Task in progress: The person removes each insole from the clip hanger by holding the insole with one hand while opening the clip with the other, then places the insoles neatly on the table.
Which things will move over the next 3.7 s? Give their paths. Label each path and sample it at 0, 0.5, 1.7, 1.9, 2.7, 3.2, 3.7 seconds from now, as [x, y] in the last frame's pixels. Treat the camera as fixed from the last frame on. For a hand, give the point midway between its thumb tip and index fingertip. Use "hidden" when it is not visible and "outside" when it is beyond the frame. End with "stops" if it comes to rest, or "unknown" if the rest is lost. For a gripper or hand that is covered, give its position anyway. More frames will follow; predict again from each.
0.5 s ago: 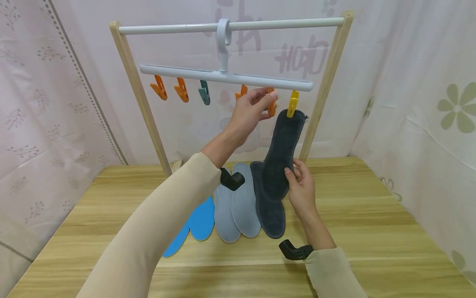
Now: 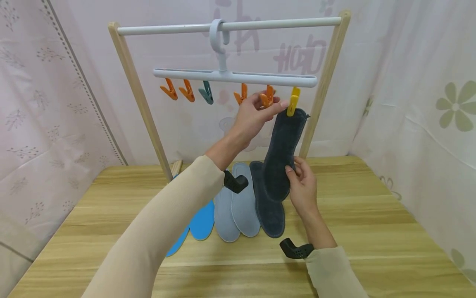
black insole: [283, 155] [281, 155] [287, 160] [290, 164] [291, 188] [291, 196] [289, 199]
left hand: [287, 98] [299, 94] [304, 88] [303, 88] [305, 92] stops
right hand: [295, 163] [295, 164] [303, 166] [307, 168] [307, 185] [306, 192] [304, 196]

